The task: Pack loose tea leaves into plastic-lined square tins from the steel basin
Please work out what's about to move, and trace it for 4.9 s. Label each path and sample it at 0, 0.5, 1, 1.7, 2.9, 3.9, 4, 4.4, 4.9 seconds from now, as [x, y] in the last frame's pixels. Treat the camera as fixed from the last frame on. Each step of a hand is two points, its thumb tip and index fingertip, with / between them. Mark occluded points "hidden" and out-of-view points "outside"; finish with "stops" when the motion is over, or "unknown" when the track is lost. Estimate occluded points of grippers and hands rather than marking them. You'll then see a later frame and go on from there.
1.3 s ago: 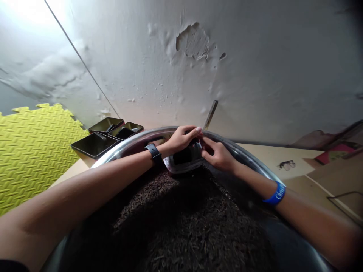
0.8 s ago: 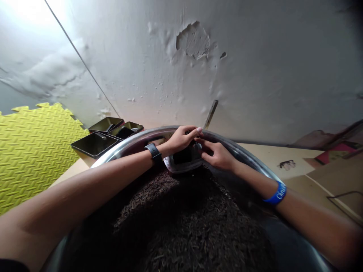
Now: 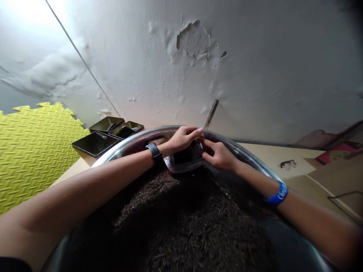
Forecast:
left hand: [204, 130]/[203, 138] [203, 128]/[203, 138] [203, 128]/[205, 139] [204, 129]/[205, 140] [201, 136]/[207, 140] [215, 152]/[225, 152] [234, 179]/[243, 183] [222, 214]/[223, 189] [223, 217]/[218, 192]
right hand: [201, 152]/[195, 144] [202, 151]/[194, 140] [200, 153]/[194, 152] [198, 155]/[196, 154] [207, 146]/[213, 156] [202, 149]/[198, 148] [201, 149]/[196, 144] stops

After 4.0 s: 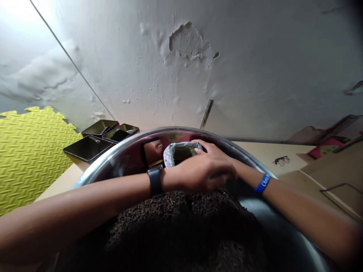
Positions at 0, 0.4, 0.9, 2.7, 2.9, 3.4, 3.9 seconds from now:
handful of dark tea leaves: hidden hidden hidden [218, 165] [201, 148] [196, 149] [195, 146]
left hand: [229, 178]/[238, 182] [219, 214]/[220, 189] [221, 217]/[215, 191] [229, 177]/[226, 165] [210, 157]/[210, 146] [202, 157]/[208, 145] [202, 153]/[205, 142]

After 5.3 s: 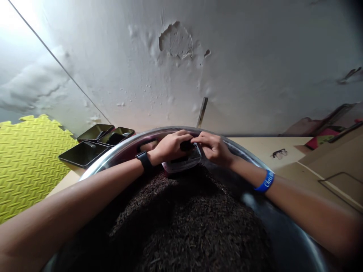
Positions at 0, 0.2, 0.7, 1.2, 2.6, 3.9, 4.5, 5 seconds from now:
left hand: [192, 149]/[195, 141] [193, 151]/[195, 142] [193, 150]/[195, 144] [191, 149]/[193, 145] [193, 148]/[188, 148] [211, 170]/[219, 171] [223, 251]/[233, 201] outside/[243, 217]
right hand: [202, 144]/[191, 144] [202, 144]/[191, 145] [199, 148]/[195, 153] [199, 151]/[190, 152] [201, 143]/[192, 143] unknown

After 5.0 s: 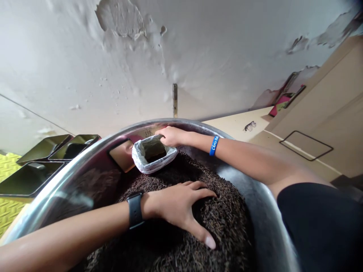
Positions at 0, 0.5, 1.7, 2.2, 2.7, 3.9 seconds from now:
handful of dark tea leaves: hidden hidden [188, 160] [157, 132] [154, 130] [148, 129]
left hand: [212, 254]/[219, 194] [216, 269]/[222, 204] [201, 172]/[202, 154] [167, 134]/[165, 125] [164, 131]/[161, 121] [159, 130]/[158, 120]

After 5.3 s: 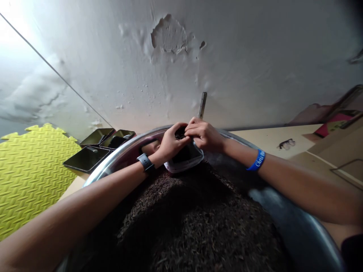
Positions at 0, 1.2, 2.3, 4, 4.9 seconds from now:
left hand: [189, 137]/[191, 127] [186, 140]/[191, 133] [194, 138]/[194, 140] outside outside/[271, 267]

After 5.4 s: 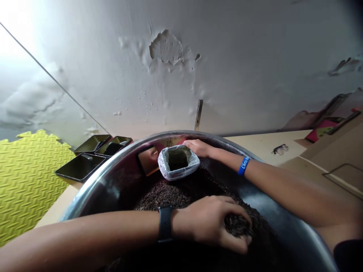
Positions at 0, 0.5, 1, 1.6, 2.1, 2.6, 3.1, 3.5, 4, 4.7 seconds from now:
handful of dark tea leaves: [237, 225] [182, 142] [179, 137] [176, 138] stops
left hand: [252, 247]/[253, 228] [191, 145]/[192, 139] [187, 139]/[188, 134] [186, 139]/[187, 134] [185, 140]/[186, 134] [187, 139]/[187, 135] [188, 136]/[187, 131] [188, 136]/[186, 133] stops

